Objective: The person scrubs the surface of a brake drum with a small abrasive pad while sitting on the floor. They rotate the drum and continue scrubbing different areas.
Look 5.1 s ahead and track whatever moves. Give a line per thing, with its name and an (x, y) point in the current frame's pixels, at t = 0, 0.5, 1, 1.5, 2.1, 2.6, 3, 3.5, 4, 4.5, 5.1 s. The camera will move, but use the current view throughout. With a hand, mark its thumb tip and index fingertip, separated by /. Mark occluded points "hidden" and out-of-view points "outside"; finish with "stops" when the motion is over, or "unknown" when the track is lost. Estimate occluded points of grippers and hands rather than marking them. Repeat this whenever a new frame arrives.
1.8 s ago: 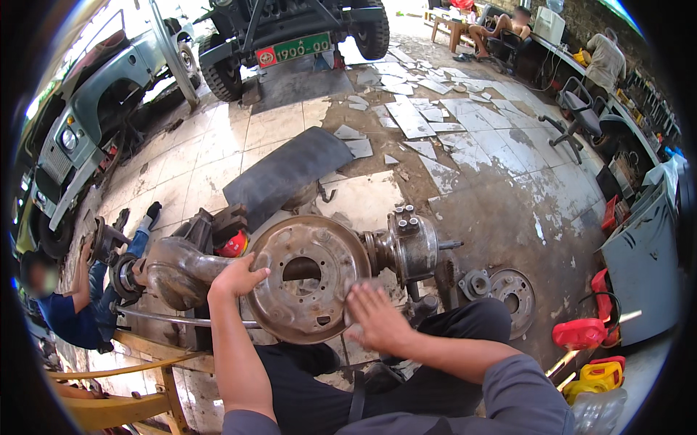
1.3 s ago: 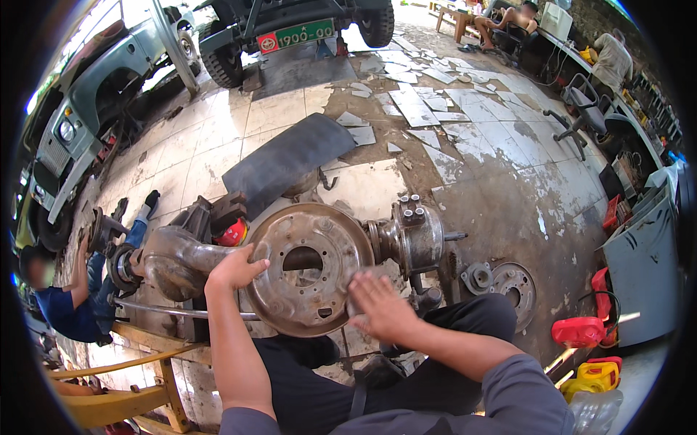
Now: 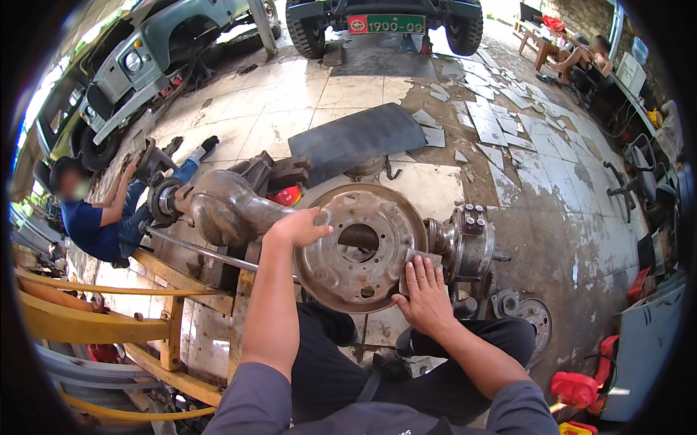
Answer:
small abrasive sandpaper pad: (420, 268) (383, 291) (425, 265) (393, 295) (395, 299) (422, 283) (403, 295) (400, 286) (402, 286) (413, 272) (414, 259)
left hand: (331, 230)/(315, 209) (327, 227)/(314, 206) (326, 228)/(314, 207) (331, 229)/(313, 207) (345, 228)/(330, 212) (335, 242)/(321, 220) (322, 237)/(311, 215) stops
right hand: (390, 301)/(408, 267) (372, 328)/(383, 291) (389, 307)/(407, 270) (380, 332)/(392, 293) (384, 333)/(396, 294) (398, 314)/(413, 278) (386, 325)/(398, 287) (388, 318)/(403, 281) (383, 318)/(399, 281) (391, 298)/(411, 266) (390, 287)/(412, 255)

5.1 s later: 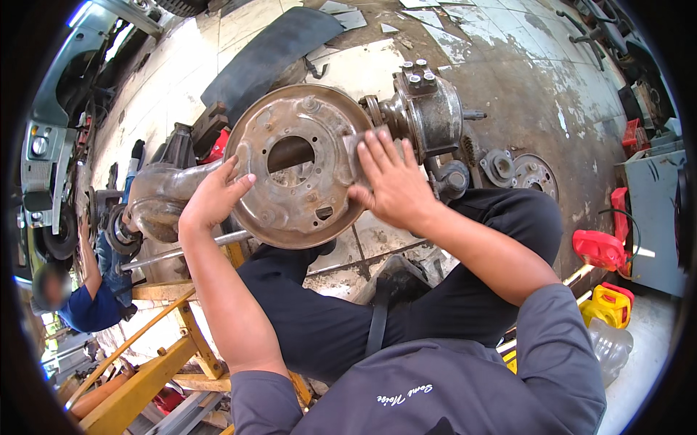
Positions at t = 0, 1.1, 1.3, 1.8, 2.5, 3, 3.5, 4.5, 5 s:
small abrasive sandpaper pad: (364, 150) (366, 150) (342, 200) (361, 179) (361, 195) (392, 128) (391, 153) (374, 140) (360, 170)
left hand: (253, 178)/(233, 159) (250, 180)/(231, 162) (249, 180)/(230, 162) (252, 179)/(232, 161) (235, 172)/(215, 168) (229, 161)/(224, 158) (227, 172)/(227, 163) (242, 201)/(234, 196) (239, 180)/(225, 172)
right hand: (349, 194)/(360, 147) (350, 198)/(363, 151) (347, 227)/(352, 178) (352, 227)/(351, 184) (357, 248)/(352, 194) (387, 145)/(403, 145) (375, 157)/(388, 177) (373, 173)/(370, 139) (367, 229)/(361, 180)

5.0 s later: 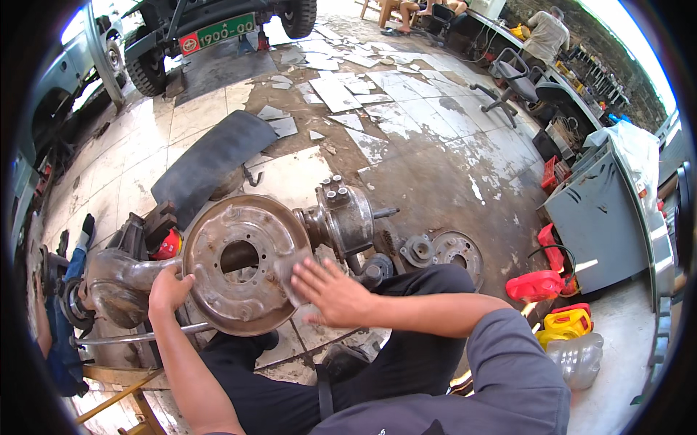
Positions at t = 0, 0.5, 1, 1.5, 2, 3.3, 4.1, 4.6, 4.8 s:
small abrasive sandpaper pad: (293, 272) (301, 262) (285, 305) (289, 299) (293, 278) (306, 264) (290, 293) (307, 276) (302, 279)
left hand: (191, 278)/(178, 269) (191, 277)/(180, 274) (194, 277)/(180, 273) (203, 280)/(184, 278) (196, 278)/(187, 270) (201, 275)/(187, 278) (199, 275)/(189, 272) (210, 272)/(195, 278) (212, 273)/(198, 276)
right hand: (304, 320)/(295, 280) (304, 310)/(297, 271) (301, 329)/(287, 292) (299, 329)/(295, 286) (302, 297)/(292, 269) (298, 315)/(294, 271) (299, 330)/(291, 287) (306, 320)/(299, 278) (307, 317)/(299, 275)

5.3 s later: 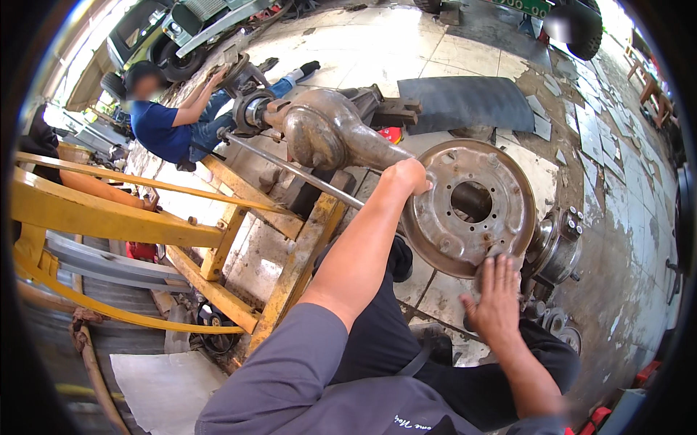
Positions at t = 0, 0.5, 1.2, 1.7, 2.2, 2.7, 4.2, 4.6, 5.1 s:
small abrasive sandpaper pad: (495, 270) (502, 266) (510, 255) (496, 264) (478, 267) (504, 258) (477, 266) (469, 271) (482, 261)
left hand: (431, 189)/(415, 181) (432, 188)/(416, 179) (432, 187)/(415, 180) (430, 189)/(415, 181) (432, 187)/(418, 181) (434, 187)/(420, 183) (425, 187)/(405, 180) (425, 185)/(403, 181) (417, 184)/(396, 177)
right hand: (461, 297)/(491, 261) (466, 289)/(498, 257) (476, 279)/(502, 247) (466, 286)/(493, 253) (458, 297)/(475, 261) (472, 287)/(492, 254) (460, 287)/(485, 253) (462, 290)/(486, 256) (472, 279)/(497, 247)

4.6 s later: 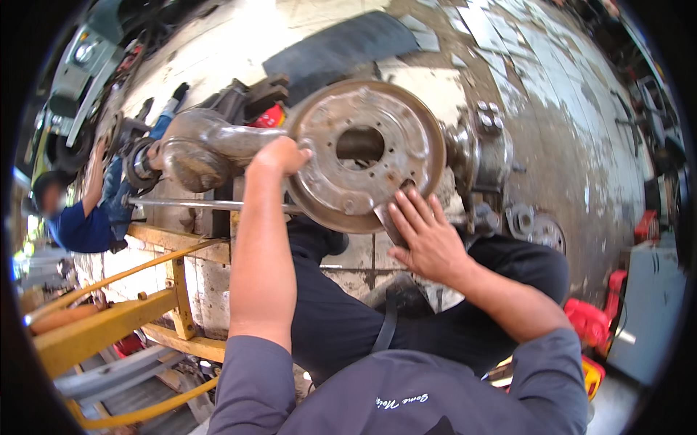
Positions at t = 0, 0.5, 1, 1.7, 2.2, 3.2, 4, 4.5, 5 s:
small abrasive sandpaper pad: (393, 219) (401, 202) (417, 180) (400, 202) stops
right hand: (395, 240)/(404, 194) (399, 226)/(412, 180) (408, 219)/(413, 177) (390, 242)/(402, 190) (387, 246)/(394, 196) (385, 251)/(390, 202) (379, 249)/(383, 198) (384, 253)/(390, 201) (387, 252)/(390, 200)

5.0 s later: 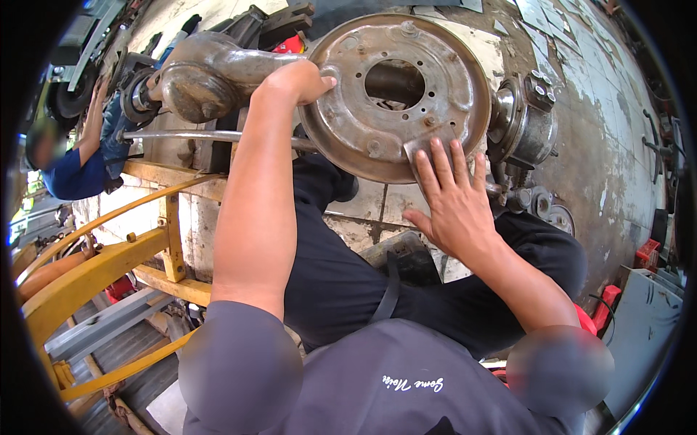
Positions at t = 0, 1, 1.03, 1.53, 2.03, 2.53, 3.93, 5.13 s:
round rusty brake drum plate: (394, 96) (395, 100) (394, 101) (394, 97) (389, 98) (380, 97) (386, 98) (395, 96)
small abrasive sandpaper pad: (430, 150) (436, 152) (444, 148) (440, 151) (438, 141) (435, 141) (442, 134) (450, 130)
left hand: (336, 83)/(307, 94) (333, 85)/(298, 102) (333, 85)/(297, 102) (332, 82)/(300, 95) (318, 89)/(296, 85) (315, 86)/(294, 87) (330, 88)/(300, 91) (334, 89)/(307, 90)
right hand: (408, 209)/(421, 152) (437, 189)/(440, 145) (445, 184)/(448, 141) (427, 197)/(435, 152) (414, 195)/(435, 140) (413, 190)/(437, 134) (420, 191)/(442, 129) (430, 198)/(449, 128)

